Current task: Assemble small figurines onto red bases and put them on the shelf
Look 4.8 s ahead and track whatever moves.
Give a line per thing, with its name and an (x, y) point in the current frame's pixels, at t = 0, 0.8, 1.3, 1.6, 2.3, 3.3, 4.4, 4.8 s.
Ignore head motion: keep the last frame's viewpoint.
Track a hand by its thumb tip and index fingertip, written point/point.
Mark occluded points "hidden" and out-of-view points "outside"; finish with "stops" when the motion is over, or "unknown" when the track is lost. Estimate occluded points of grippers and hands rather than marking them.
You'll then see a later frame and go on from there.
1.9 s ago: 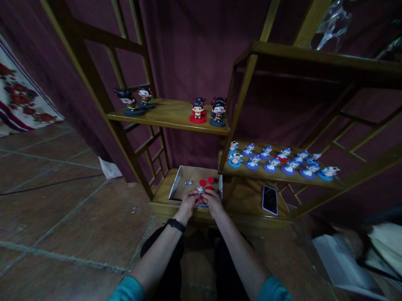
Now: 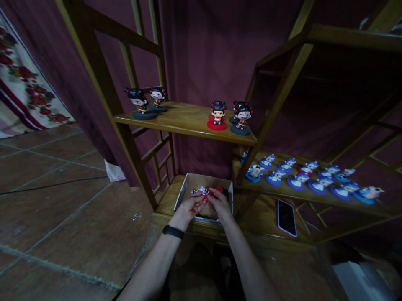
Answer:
right hand: (208, 196)/(209, 188) (211, 194)/(211, 190) (208, 195)/(208, 189) (209, 194)/(209, 190) (212, 193)/(211, 193) (211, 193)/(209, 192) (211, 194)/(209, 196) (210, 194)/(208, 197)

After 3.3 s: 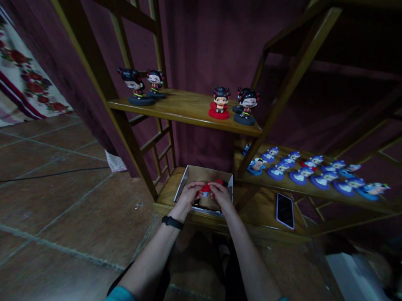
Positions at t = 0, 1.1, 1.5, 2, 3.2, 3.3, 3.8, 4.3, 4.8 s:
left hand: (202, 187)/(204, 185) (204, 186)/(202, 191) (204, 185)/(200, 192) (203, 187)/(203, 189) (202, 189)/(202, 187) stops

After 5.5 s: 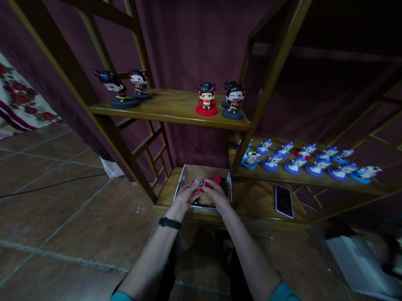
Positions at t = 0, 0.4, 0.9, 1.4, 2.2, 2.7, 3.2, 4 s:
small white-haired figurine with red base: (202, 186) (201, 185) (202, 185) (202, 183) (198, 194) (197, 213) (199, 217) (204, 220)
left hand: (200, 184)/(200, 185) (198, 183)/(198, 186) (199, 183)/(200, 184) (199, 187)/(199, 183) (196, 197)/(196, 192) (200, 222)/(198, 212) (202, 228)/(200, 216) (196, 237)/(203, 220)
right hand: (203, 187)/(204, 180) (203, 187)/(203, 180) (204, 188)/(204, 180) (206, 185)/(206, 181) (203, 201)/(202, 193) (203, 224)/(201, 211) (203, 231)/(203, 216) (204, 226)/(206, 214)

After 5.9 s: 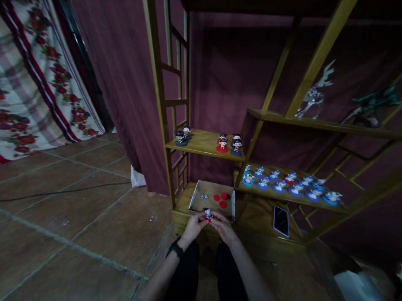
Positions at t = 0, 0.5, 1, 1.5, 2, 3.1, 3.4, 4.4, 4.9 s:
small white-haired figurine with red base: (209, 215) (212, 213) (198, 139) (195, 135) stops
small white-haired figurine in dark dress: (204, 196) (204, 196) (204, 196) (204, 196) (204, 196) (204, 196) (204, 196) (226, 196) (228, 195)
left hand: (209, 222)/(210, 216) (205, 217)/(205, 212) (204, 219)/(205, 217) (202, 221)/(205, 219) (201, 221)/(204, 220) (200, 200)/(201, 198) (203, 194)/(204, 192) unknown
right hand: (212, 222)/(211, 214) (211, 219)/(211, 213) (196, 146)/(199, 136) (193, 140)/(195, 136) (193, 141)/(194, 136) (218, 204)/(215, 204) (212, 198)/(208, 195) (226, 194)/(225, 194) (226, 194)/(225, 191)

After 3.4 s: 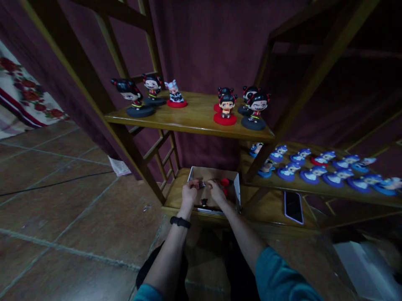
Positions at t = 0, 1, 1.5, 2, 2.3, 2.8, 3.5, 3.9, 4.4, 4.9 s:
small white-haired figurine in dark dress: (203, 183) (227, 184) (229, 182) (220, 182) (217, 184) stops
right hand: (210, 187)/(204, 184) (228, 184)/(227, 182) (228, 182)/(227, 179) (222, 183)/(221, 178) (217, 185)/(217, 180) stops

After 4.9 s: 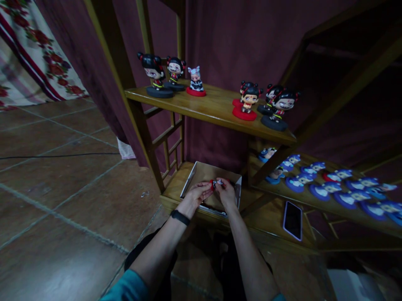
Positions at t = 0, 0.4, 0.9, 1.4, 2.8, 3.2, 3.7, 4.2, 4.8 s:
small white-haired figurine in dark dress: (217, 182) (216, 183) (215, 183) (211, 185) (207, 181) (209, 180) (207, 184) (210, 186) (212, 187)
round red base: (212, 185) (212, 185) (210, 184) (207, 193) (208, 188) (214, 183) (210, 180) (212, 181) (210, 185)
right hand: (217, 184)/(217, 179) (217, 184)/(216, 179) (215, 184)/(215, 179) (212, 187)/(209, 181) unknown

